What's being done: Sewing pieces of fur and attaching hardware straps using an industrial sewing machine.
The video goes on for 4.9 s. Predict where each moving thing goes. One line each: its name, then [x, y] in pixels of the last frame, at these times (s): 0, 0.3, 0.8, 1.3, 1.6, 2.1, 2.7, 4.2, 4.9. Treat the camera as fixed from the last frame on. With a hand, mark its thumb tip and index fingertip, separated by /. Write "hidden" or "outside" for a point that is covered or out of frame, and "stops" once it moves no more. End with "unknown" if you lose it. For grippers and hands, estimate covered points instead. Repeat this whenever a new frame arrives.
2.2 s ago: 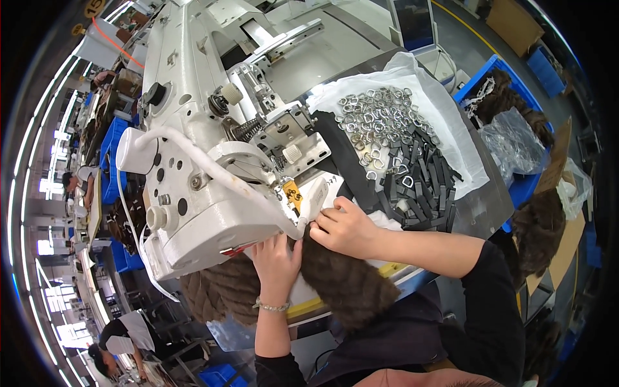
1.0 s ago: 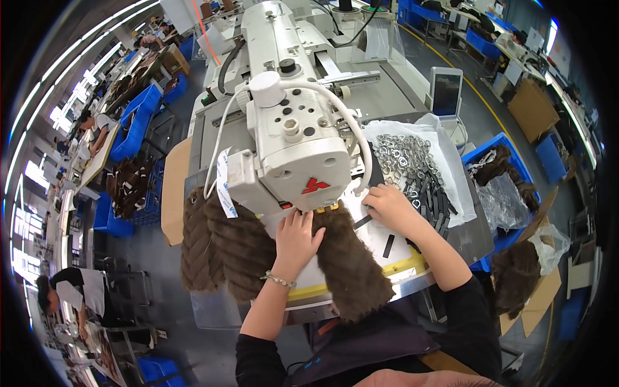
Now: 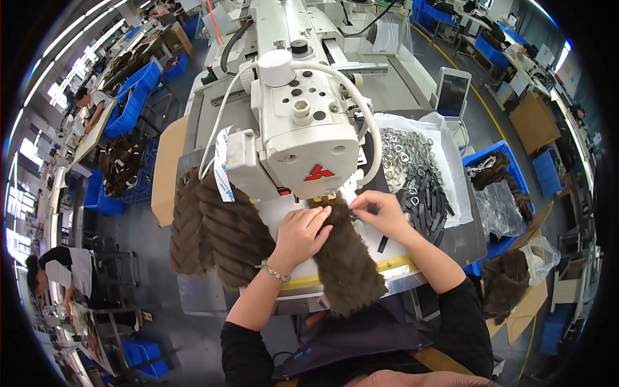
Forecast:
short black strap: [355, 217] [338, 226] [337, 229] hidden hidden hidden [309, 248] hidden hidden
silver metal D-ring: hidden [344, 230] [340, 239] [336, 243] [333, 246] hidden hidden hidden hidden
left hand: [327, 228]/[327, 209] [330, 231]/[330, 222] [330, 236]/[335, 232] [332, 224]/[337, 216] [324, 228]/[325, 216] [335, 252]/[334, 243] [307, 254]/[305, 238] [330, 255]/[316, 223] [328, 228]/[318, 207]
right hand: [355, 212]/[350, 207] [344, 225]/[340, 220] [339, 233]/[336, 229] [331, 228]/[334, 225] [346, 214]/[343, 208] [357, 208]/[342, 206] [321, 253]/[312, 241] [347, 228]/[342, 219] [331, 222]/[328, 216]

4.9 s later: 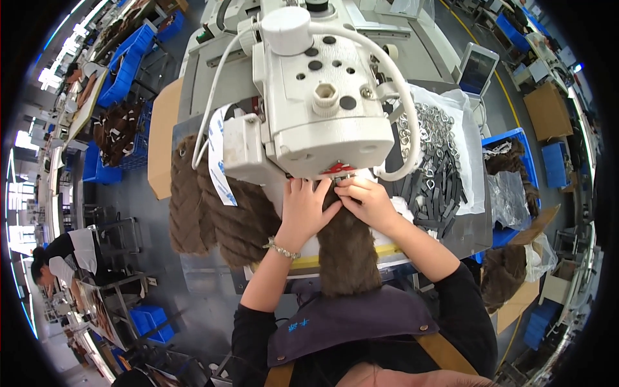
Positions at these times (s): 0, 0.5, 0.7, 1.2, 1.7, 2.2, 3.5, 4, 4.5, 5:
left hand: [337, 202]/[328, 180] [340, 200]/[332, 173] [341, 199]/[332, 172] [335, 197]/[332, 179] [331, 195]/[331, 181] stops
right hand: [342, 197]/[339, 191] [343, 202]/[340, 195] [347, 198]/[343, 192] [345, 185]/[342, 179] [341, 184]/[338, 178] [342, 188]/[338, 182] [339, 188]/[340, 184] [344, 181]/[346, 178] [341, 178]/[343, 173] [340, 180]/[346, 178]

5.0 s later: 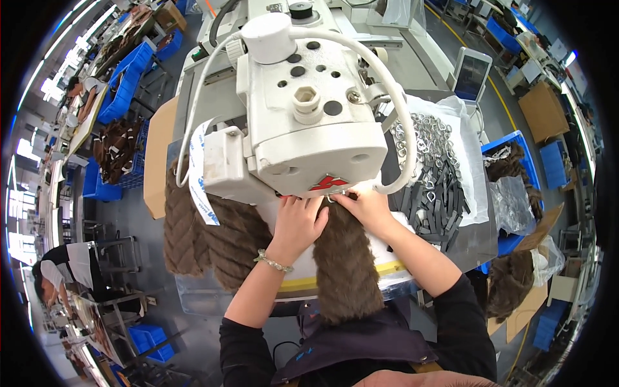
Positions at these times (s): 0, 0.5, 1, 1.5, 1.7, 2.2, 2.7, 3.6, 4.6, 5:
right hand: [336, 197]/[342, 195] [336, 216]/[330, 201] [338, 219]/[333, 193] [340, 222]/[334, 198] [340, 221]/[334, 198] [344, 223]/[339, 196] [342, 223]/[337, 195] stops

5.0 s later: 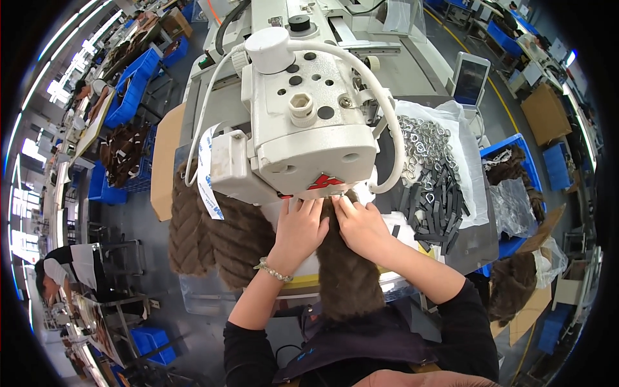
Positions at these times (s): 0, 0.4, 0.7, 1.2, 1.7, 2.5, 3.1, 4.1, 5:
brown fur piece: [348, 259] [346, 260] [347, 264] [344, 259] [346, 267] [335, 294] [332, 300] [342, 312] [426, 299]
short black strap: hidden hidden hidden hidden [347, 222] [325, 276] [326, 284] hidden [437, 274]
silver metal D-ring: hidden hidden [335, 202] [335, 200] [349, 230] [328, 286] [328, 295] hidden [436, 279]
left hand: [324, 219]/[320, 196] [322, 217]/[316, 196] [325, 228]/[317, 202] [330, 255]/[302, 223] [339, 255]/[312, 215] [312, 258]/[294, 235] [311, 263]/[293, 238] [330, 289]/[313, 265] [402, 324]/[411, 285]
right hand: [344, 222]/[337, 197] [341, 222]/[335, 195] [342, 231]/[336, 201] [345, 247]/[343, 210] [366, 260]/[366, 227] [320, 300]/[317, 283] [338, 274]/[341, 282] [345, 298]/[350, 291] [450, 282]/[459, 277]

